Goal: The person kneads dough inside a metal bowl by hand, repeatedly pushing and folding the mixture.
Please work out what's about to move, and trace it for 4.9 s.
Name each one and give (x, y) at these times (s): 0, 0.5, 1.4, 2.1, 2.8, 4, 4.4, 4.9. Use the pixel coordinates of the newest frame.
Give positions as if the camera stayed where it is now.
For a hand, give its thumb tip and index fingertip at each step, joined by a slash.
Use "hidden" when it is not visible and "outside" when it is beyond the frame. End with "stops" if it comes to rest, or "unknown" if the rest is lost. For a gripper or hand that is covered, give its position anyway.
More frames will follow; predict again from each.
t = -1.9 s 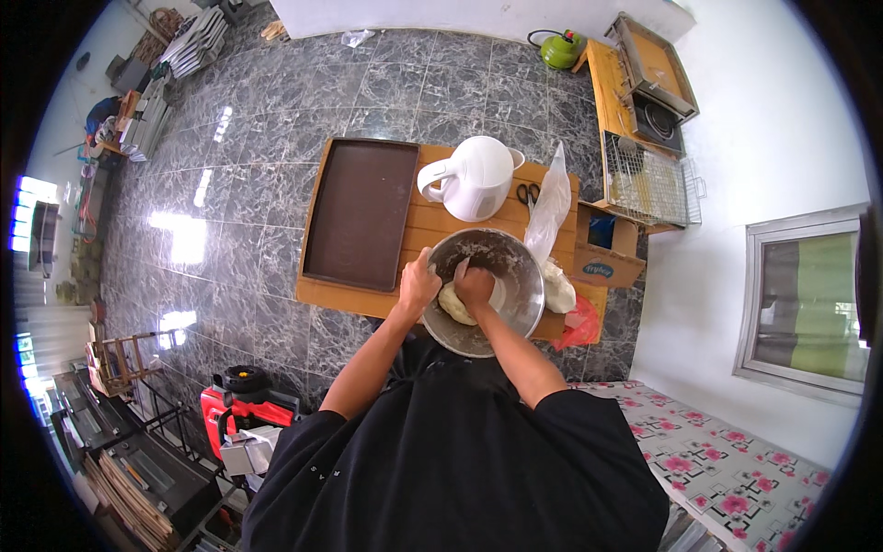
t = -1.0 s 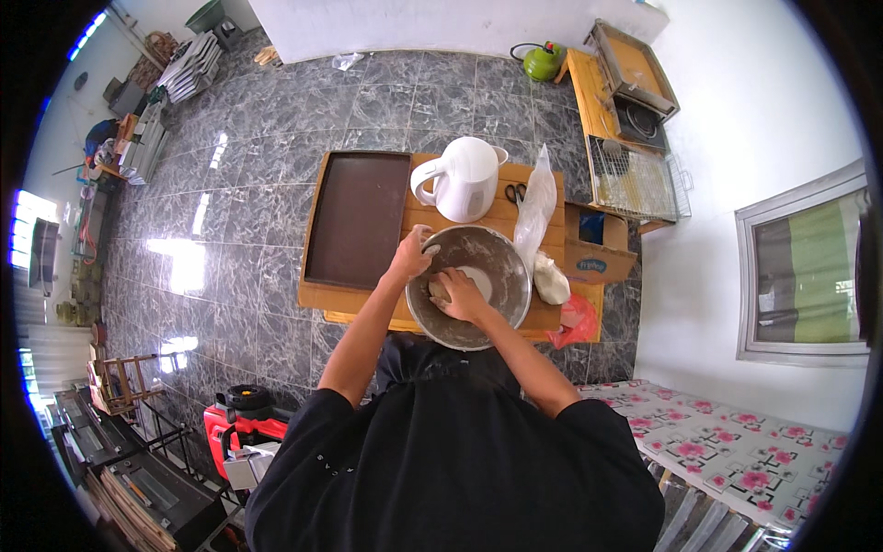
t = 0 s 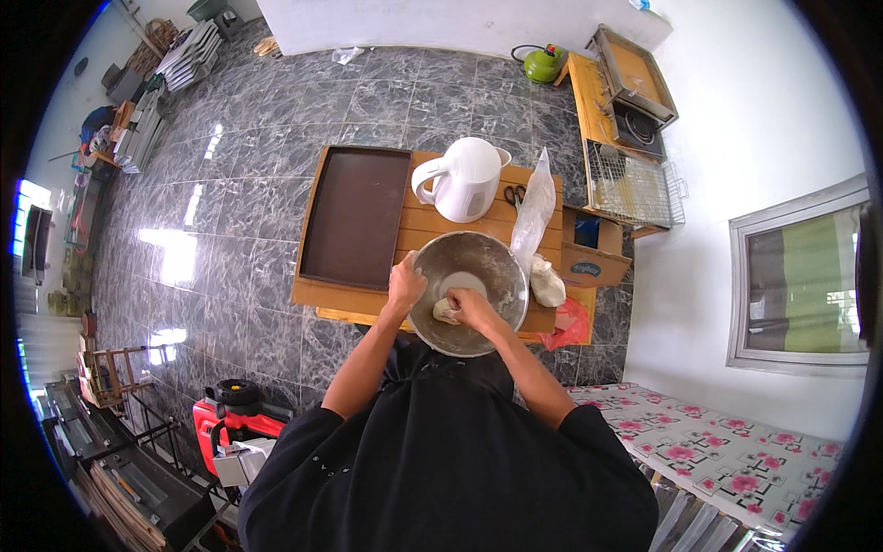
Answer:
pale dough ball: (447, 310) (448, 321) (446, 305) (464, 287) (443, 314) (448, 313) (441, 297) (447, 288)
left hand: (418, 271)/(419, 257) (422, 273)/(424, 256) (421, 274)/(422, 260) (429, 275)/(424, 254) (425, 277)/(419, 256) (423, 277)/(421, 260) (418, 258)/(415, 239) (413, 290)/(411, 273)
right hand: (443, 312)/(458, 307) (434, 308)/(450, 332) (450, 260)/(448, 278) (455, 292)/(482, 278) (441, 305)/(446, 314) (450, 280)/(456, 292) (443, 280)/(448, 288) (454, 275)/(463, 282)

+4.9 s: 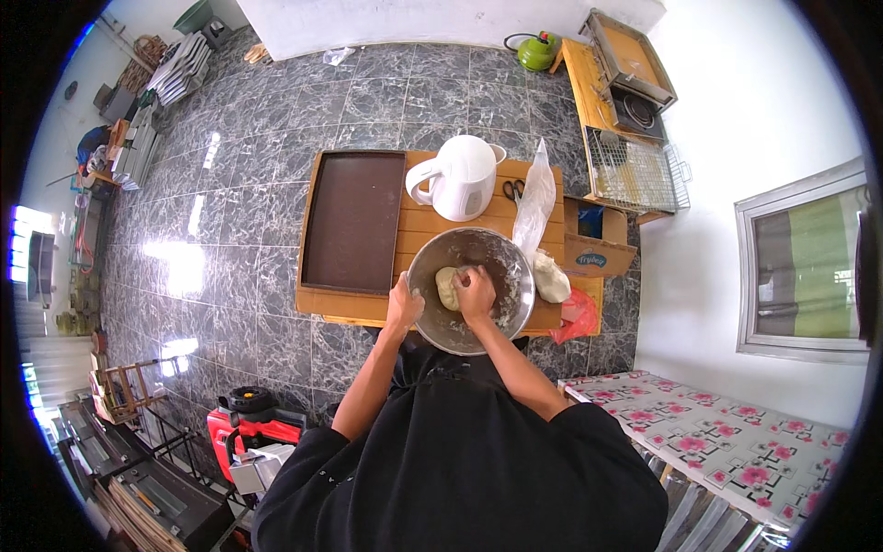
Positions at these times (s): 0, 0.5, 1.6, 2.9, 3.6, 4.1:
pale dough ball: (451, 287) (444, 283) (449, 310) (456, 303) (446, 323) (450, 309)
left hand: (416, 292)/(413, 274) (419, 265)/(411, 241) (421, 263)/(417, 248) (426, 266)/(419, 247) stops
right hand: (457, 274)/(467, 281) (435, 280)/(442, 253) (435, 291)/(448, 312) (457, 295)/(460, 284) (434, 314)/(442, 317) (441, 275)/(445, 280)

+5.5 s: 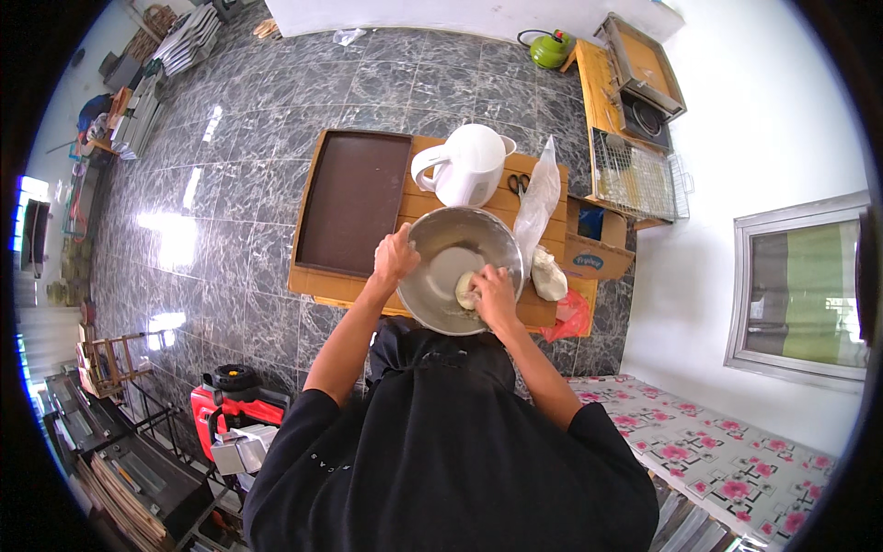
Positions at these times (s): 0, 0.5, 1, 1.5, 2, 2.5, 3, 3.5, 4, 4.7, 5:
metal mixing bowl: (459, 270) (458, 276) (462, 292) (461, 288) (460, 281) (457, 282) (459, 280) (461, 281) stops
pale dough ball: (469, 290) (465, 301) (450, 314) (453, 303) (446, 290) (443, 295) (441, 313) (444, 315) (446, 308) stops
left hand: (412, 249)/(410, 231) (414, 244)/(412, 231) (425, 253)/(425, 239) (422, 252)/(420, 238) (419, 249)/(415, 237) (397, 270)/(393, 247) (405, 265)/(408, 244) (407, 262)/(409, 245) (409, 260)/(411, 245) (411, 266)/(417, 245) (411, 269)/(417, 245)
right hand: (469, 298)/(473, 289) (454, 285)/(465, 294) (428, 274)/(438, 288) (436, 249)/(435, 269) (453, 279)/(459, 257) (443, 291)/(451, 271) (431, 312)/(441, 306) (440, 285)/(448, 311) (451, 277)/(448, 307) (435, 272)/(444, 291) (436, 267)/(447, 286)

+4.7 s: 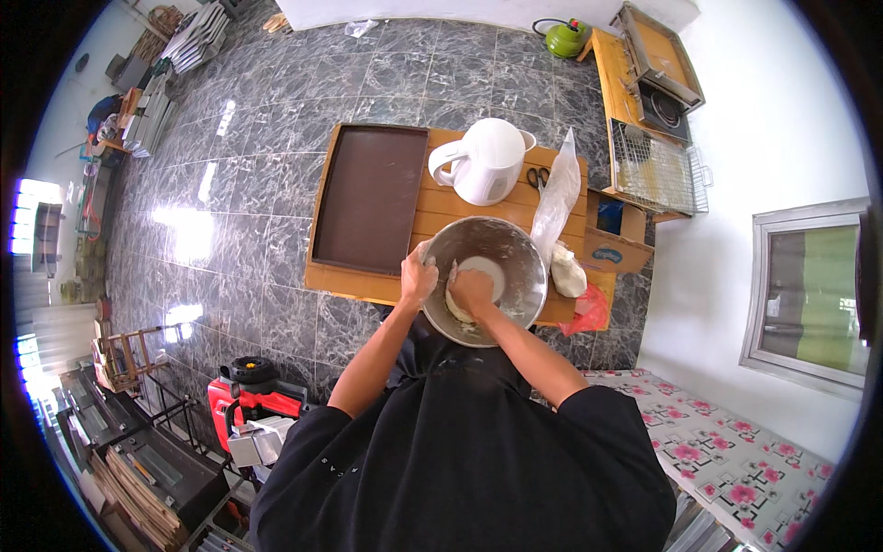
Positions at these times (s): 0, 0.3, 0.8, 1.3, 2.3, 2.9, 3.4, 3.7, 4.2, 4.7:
pale dough ball: (459, 304) (462, 298) (470, 286) (465, 289) (467, 302) (465, 300) (465, 290) (467, 288) (461, 288) (453, 289)
right hand: (454, 267)/(463, 286) (455, 262)/(466, 280) (473, 246)/(470, 257) (450, 275)/(456, 259) (463, 301)/(470, 298) (454, 288)/(460, 308) (465, 247)/(467, 265) (464, 243)/(464, 260) (449, 264)/(457, 251) (446, 292)/(450, 270)

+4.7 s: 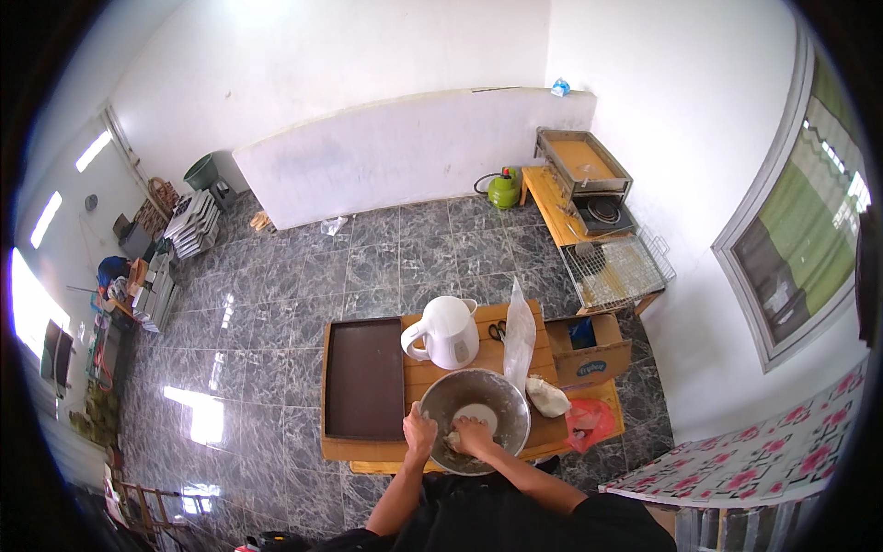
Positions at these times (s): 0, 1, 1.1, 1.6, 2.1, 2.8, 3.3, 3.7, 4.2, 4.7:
pale dough ball: (458, 442) (470, 456) (471, 460) (472, 465) (470, 453) (471, 441) (464, 444) (469, 444) (485, 439) (482, 453)
right hand: (452, 446)/(452, 427) (459, 455)/(470, 444) (455, 456)/(472, 453) (454, 461)/(477, 476) (467, 422)/(473, 443) (465, 413)/(468, 420) (454, 441)/(453, 425) (458, 446)/(465, 439) (483, 436)/(492, 435) (467, 436)/(489, 461)

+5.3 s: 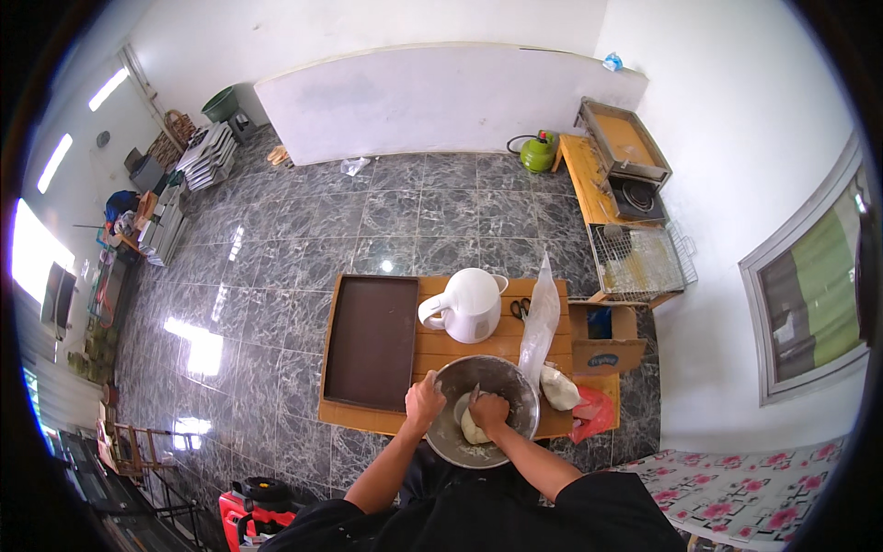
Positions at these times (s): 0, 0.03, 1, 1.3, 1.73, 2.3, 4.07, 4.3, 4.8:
pale dough ball: (473, 428) (473, 428) (476, 421) (470, 411) (474, 427) (480, 424) (496, 417) (498, 412) (486, 407)
right hand: (474, 390)/(481, 406) (475, 389)/(481, 404) (468, 407)/(479, 409) (467, 407)/(475, 388) (461, 423)/(464, 416) (476, 420)/(483, 419) (495, 425)/(500, 418) (499, 416)/(499, 410) (476, 404)/(486, 399)

